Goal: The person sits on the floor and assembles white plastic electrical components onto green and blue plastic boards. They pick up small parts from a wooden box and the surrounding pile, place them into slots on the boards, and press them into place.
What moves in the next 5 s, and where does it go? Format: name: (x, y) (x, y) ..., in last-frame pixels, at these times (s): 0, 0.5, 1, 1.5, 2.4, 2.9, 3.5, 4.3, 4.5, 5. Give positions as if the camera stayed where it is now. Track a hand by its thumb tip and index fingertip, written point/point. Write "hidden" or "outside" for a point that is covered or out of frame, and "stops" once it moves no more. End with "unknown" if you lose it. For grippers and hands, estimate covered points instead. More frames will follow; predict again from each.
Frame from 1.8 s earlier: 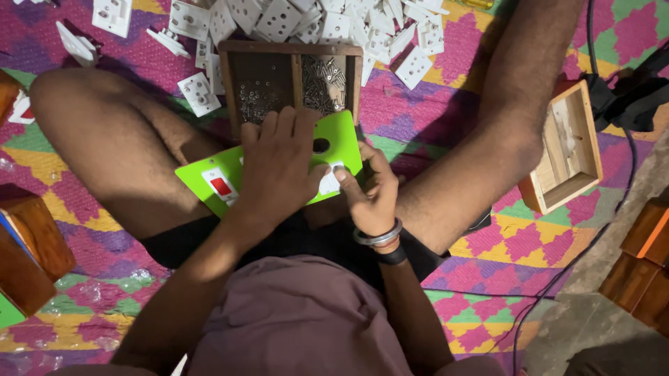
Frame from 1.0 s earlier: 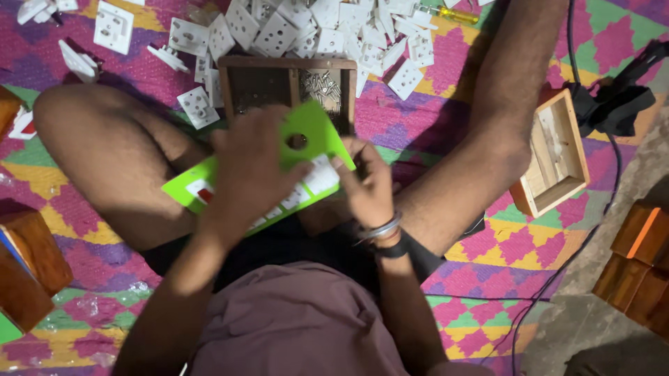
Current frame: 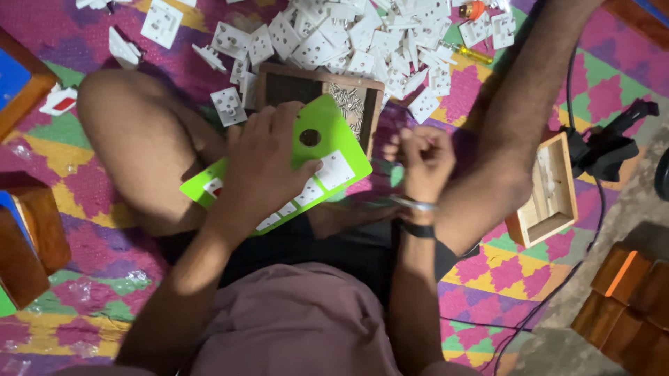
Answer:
green switchboard panel with white switches and sockets: (278, 170) (278, 174) (278, 174) (284, 175) (293, 171) (305, 165) (307, 175) (173, 164) (208, 164) (240, 185)
left hand: (319, 168)/(299, 105) (317, 171)/(319, 109) (320, 169)/(317, 108) (324, 175)/(324, 119) (332, 176)/(321, 109) (340, 192)/(354, 128) (315, 217)/(370, 162) (97, 183)/(139, 151) (147, 175)/(173, 157) (188, 195)/(226, 163)
right hand: (403, 132)/(405, 136) (334, 184)/(335, 176) (332, 179)/(335, 170) (330, 176)/(356, 145) (366, 167)/(358, 159) (378, 161)/(373, 142) (391, 154)/(372, 136) (288, 128)/(292, 130) (280, 126)/(282, 119) (316, 142)/(317, 141)

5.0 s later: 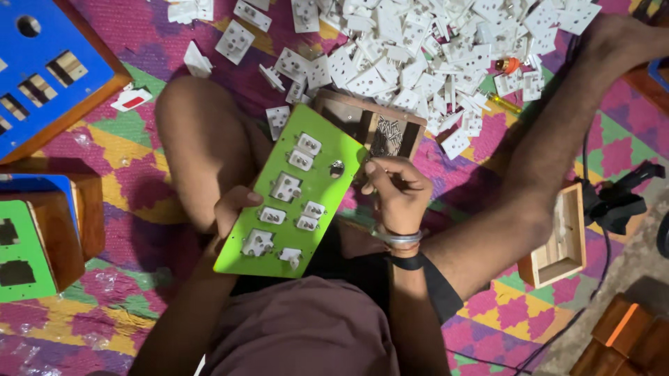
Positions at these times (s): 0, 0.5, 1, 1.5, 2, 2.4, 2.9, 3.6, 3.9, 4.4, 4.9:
green switchboard panel with white switches and sockets: (291, 196) (311, 213) (310, 214) (308, 215) (307, 216) (280, 227) (269, 218) (290, 224) (300, 228) stops
left hand: (244, 199)/(280, 175) (285, 222)/(324, 168) (284, 219)/(321, 170) (280, 216)/(317, 180) (279, 215)/(315, 179) (235, 233)/(268, 215) (222, 231)/(253, 224) (255, 231)/(287, 221) (270, 240)/(302, 191) (276, 245)/(306, 182) (277, 243)/(305, 190)
right hand: (372, 167)/(373, 167) (355, 175)/(351, 174) (356, 177)/(359, 176) (363, 190)/(361, 185) (365, 196)/(360, 177) (363, 170)/(362, 162) (351, 165)/(352, 162) (353, 189)/(350, 182) (332, 203)/(329, 199) stops

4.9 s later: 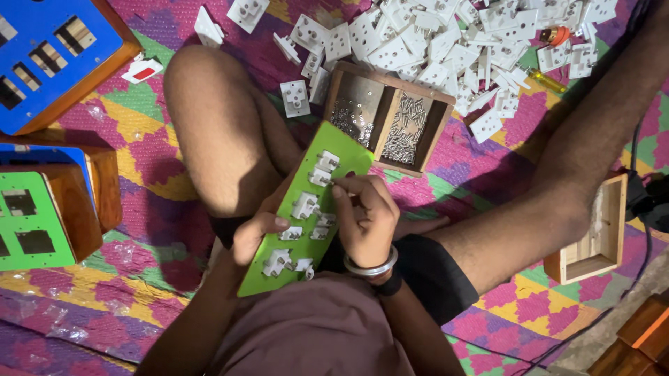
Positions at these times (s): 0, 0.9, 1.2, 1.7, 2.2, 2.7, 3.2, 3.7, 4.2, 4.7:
green switchboard panel with white switches and sockets: (308, 212) (304, 212) (305, 207) (281, 210) (287, 203) (318, 227) (322, 228) (325, 231) (324, 231) (321, 249)
left hand: (279, 225)/(312, 169) (272, 218)/(305, 170) (274, 217)/(307, 166) (236, 222)/(270, 202) (250, 213)/(284, 186) (309, 249)/(346, 169) (314, 249)/(348, 170) (317, 254)/(351, 173) (318, 254)/(348, 176) (292, 290)/(333, 209)
right hand: (338, 189)/(340, 182) (338, 206)/(342, 186) (340, 211)/(332, 202) (376, 141)/(373, 127) (358, 131)/(357, 128) (364, 180)/(360, 168) (366, 182)/(371, 176) (369, 174)/(382, 171) (372, 164)/(389, 162) (376, 118)/(376, 109)

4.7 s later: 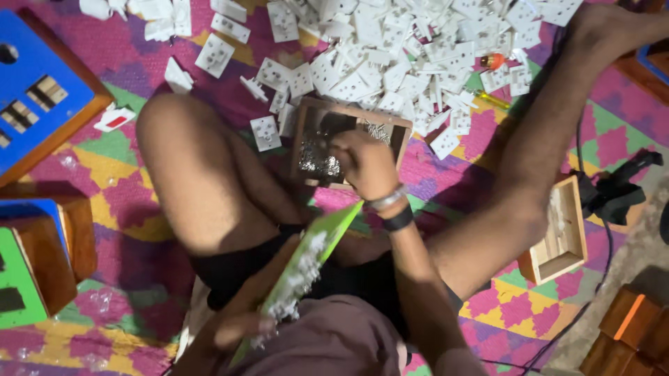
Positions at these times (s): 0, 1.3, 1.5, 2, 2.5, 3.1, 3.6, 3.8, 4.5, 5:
green switchboard panel with white switches and sockets: (298, 277) (295, 265) (298, 265) (301, 265) (304, 267) (305, 268) (308, 269) (307, 265) stops
left hand: (272, 321)/(306, 237) (289, 287)/(314, 206) (296, 288)/(316, 207) (298, 287)/(318, 208) (304, 289)/(321, 209) (309, 289)/(326, 213) (309, 287)/(325, 211) stops
right hand: (337, 148)/(336, 140) (330, 239)/(319, 227) (339, 236)/(325, 224) (332, 234)/(334, 224) (332, 228)/(341, 221) (338, 224)/(351, 221) (345, 219)/(351, 218) (339, 229)/(342, 228) (329, 231)/(337, 224) (331, 234)/(338, 226)

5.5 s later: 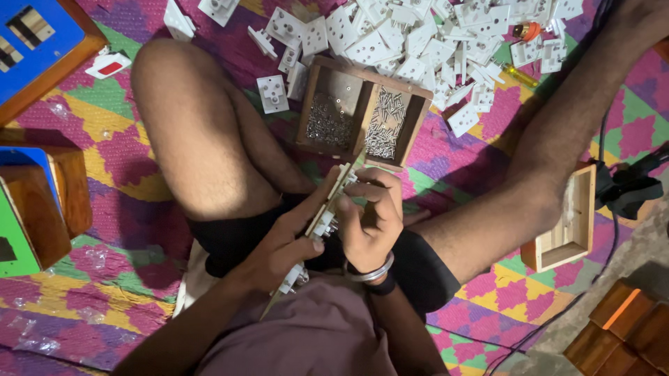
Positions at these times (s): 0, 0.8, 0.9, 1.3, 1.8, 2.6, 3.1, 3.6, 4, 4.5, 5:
green switchboard panel with white switches and sockets: (315, 232) (281, 228) (279, 230) (278, 226) (280, 229) (304, 232) (306, 232) (307, 234) stops
left hand: (316, 251)/(333, 173) (260, 254)/(276, 174) (253, 258)/(271, 181) (253, 255)/(271, 180) (260, 255)/(281, 171) (302, 257)/(320, 174) (302, 257)/(319, 173) (308, 257)/(323, 175) (308, 252)/(322, 174) stops
right hand: (342, 202)/(350, 192) (353, 142)/(349, 142) (342, 137)/(344, 136) (330, 133)/(336, 135) (342, 130)/(339, 125) (338, 202)/(331, 189) (338, 202)/(337, 191) (335, 194)/(348, 189) (332, 203)/(340, 194) (344, 189)/(343, 189) (342, 191)/(346, 186)

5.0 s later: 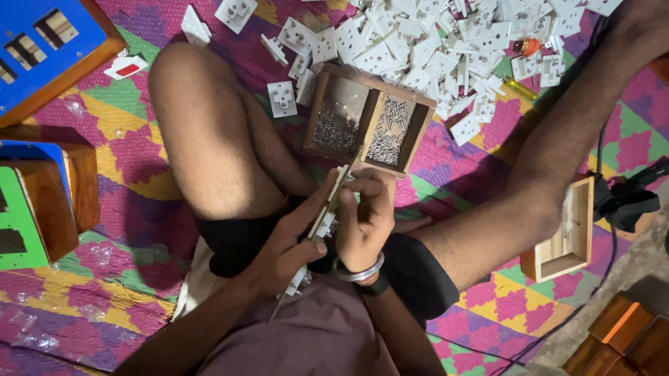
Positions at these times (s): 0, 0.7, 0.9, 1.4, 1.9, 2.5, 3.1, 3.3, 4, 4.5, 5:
green switchboard panel with white switches and sockets: (316, 234) (313, 231) (314, 232) (316, 234) (304, 226) (282, 224) (289, 224) (298, 226) (310, 233) stops
left hand: (318, 250)/(332, 175) (315, 250)/(327, 171) (316, 249)/(329, 172) (318, 251)/(333, 173) (300, 245)/(311, 168) (266, 244)/(280, 186) (280, 245)/(294, 167) (293, 247)/(307, 166) (311, 254)/(326, 172) stops
right hand: (346, 191)/(351, 187) (334, 199)/(342, 193) (336, 201)/(344, 192) (341, 204)/(351, 191) (328, 200)/(331, 191) (332, 136)/(343, 141) (344, 142)/(343, 137) (349, 184)/(347, 177) (340, 203)/(339, 191) (334, 206)/(342, 192) (334, 201)/(342, 191)

